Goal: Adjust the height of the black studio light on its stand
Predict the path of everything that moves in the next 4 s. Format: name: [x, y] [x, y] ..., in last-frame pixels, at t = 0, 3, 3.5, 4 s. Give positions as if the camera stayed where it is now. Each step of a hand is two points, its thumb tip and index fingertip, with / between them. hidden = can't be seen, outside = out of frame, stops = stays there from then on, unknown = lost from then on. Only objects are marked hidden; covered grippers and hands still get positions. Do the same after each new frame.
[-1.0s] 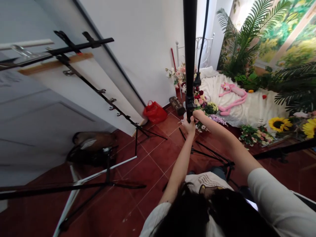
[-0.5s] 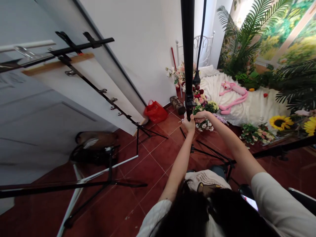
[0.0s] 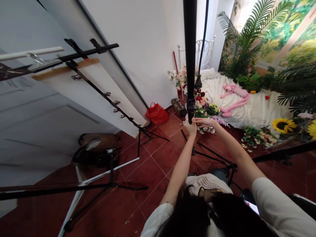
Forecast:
left hand: [191, 115]/[194, 120] [185, 123]/[190, 125] stops

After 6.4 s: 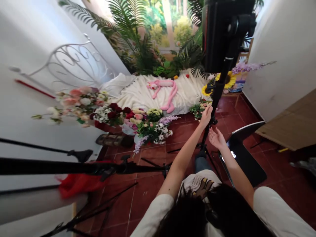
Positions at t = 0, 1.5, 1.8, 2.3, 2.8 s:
black studio light with red stripe on stand: [219, 89] [219, 88] [223, 81] [216, 97] [218, 97]
left hand: [212, 105]/[215, 108] [213, 105]/[216, 112] [213, 106]/[215, 112] [207, 113]/[210, 113] unknown
right hand: [213, 129]/[211, 128] [217, 105]/[226, 102] [207, 87]/[213, 79] [205, 98]/[211, 100] [206, 105]/[211, 104]

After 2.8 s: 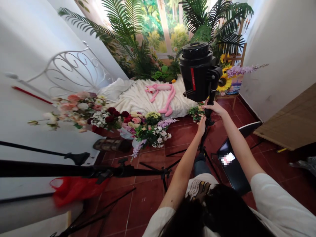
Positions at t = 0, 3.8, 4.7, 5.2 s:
black studio light with round reflector on stand: [101, 172] [101, 172] [67, 160] [71, 160]
black studio light with red stripe on stand: [211, 99] [211, 106] [202, 119] [202, 119]
right hand: [202, 106]/[206, 105] [205, 131]/[206, 132] [121, 157]/[131, 159] unknown

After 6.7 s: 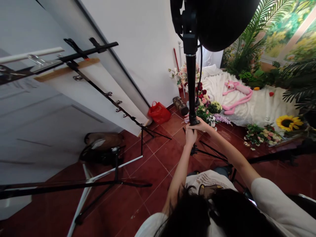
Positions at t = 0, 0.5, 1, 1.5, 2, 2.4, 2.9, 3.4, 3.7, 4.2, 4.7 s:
black studio light with round reflector on stand: [192, 100] [192, 97] [192, 93] [191, 95] [192, 97] [192, 98] [192, 99] [192, 99] [191, 99] [191, 100] [187, 106]
left hand: [195, 127]/[194, 123] [194, 122]/[193, 121] [190, 115]/[195, 123] [192, 116]/[195, 124] [192, 116]/[195, 124] [192, 116]/[195, 123] [192, 116]/[196, 123] [192, 116]/[195, 123] [192, 116]/[195, 123] [195, 131]/[191, 129] [244, 141]/[241, 144]
right hand: [185, 127]/[186, 119] [179, 109]/[187, 115] [184, 113]/[188, 110] [196, 120]/[195, 122] [192, 117]/[194, 118] [190, 120]/[195, 121] [198, 118]/[197, 126] [188, 118]/[190, 124] [191, 116]/[196, 122] [205, 131]/[207, 135] [242, 153]/[240, 160]

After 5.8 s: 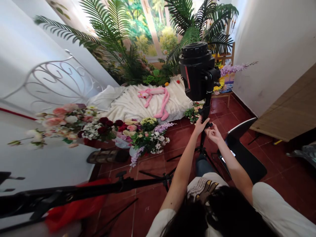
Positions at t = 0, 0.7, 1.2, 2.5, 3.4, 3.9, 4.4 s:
black studio light with red stripe on stand: [207, 105] [207, 106] [207, 103] [209, 86] stops
right hand: [210, 123]/[211, 128] [206, 127]/[206, 126] [198, 115]/[202, 115] [205, 118]/[215, 116] [208, 122]/[212, 130] [205, 122]/[215, 128] [204, 120]/[213, 128]

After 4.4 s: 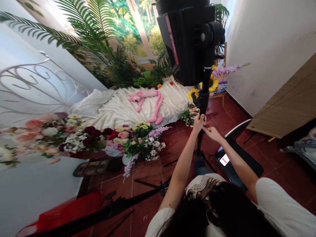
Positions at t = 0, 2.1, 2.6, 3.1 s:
black studio light with round reflector on stand: [101, 215] outside outside outside
black studio light with red stripe on stand: [204, 96] [196, 138] stops
left hand: [202, 114]/[205, 122] [75, 224]/[106, 205] [80, 213]/[106, 202] [75, 221]/[106, 201]
right hand: [201, 126]/[210, 134] [89, 213]/[108, 196] unknown

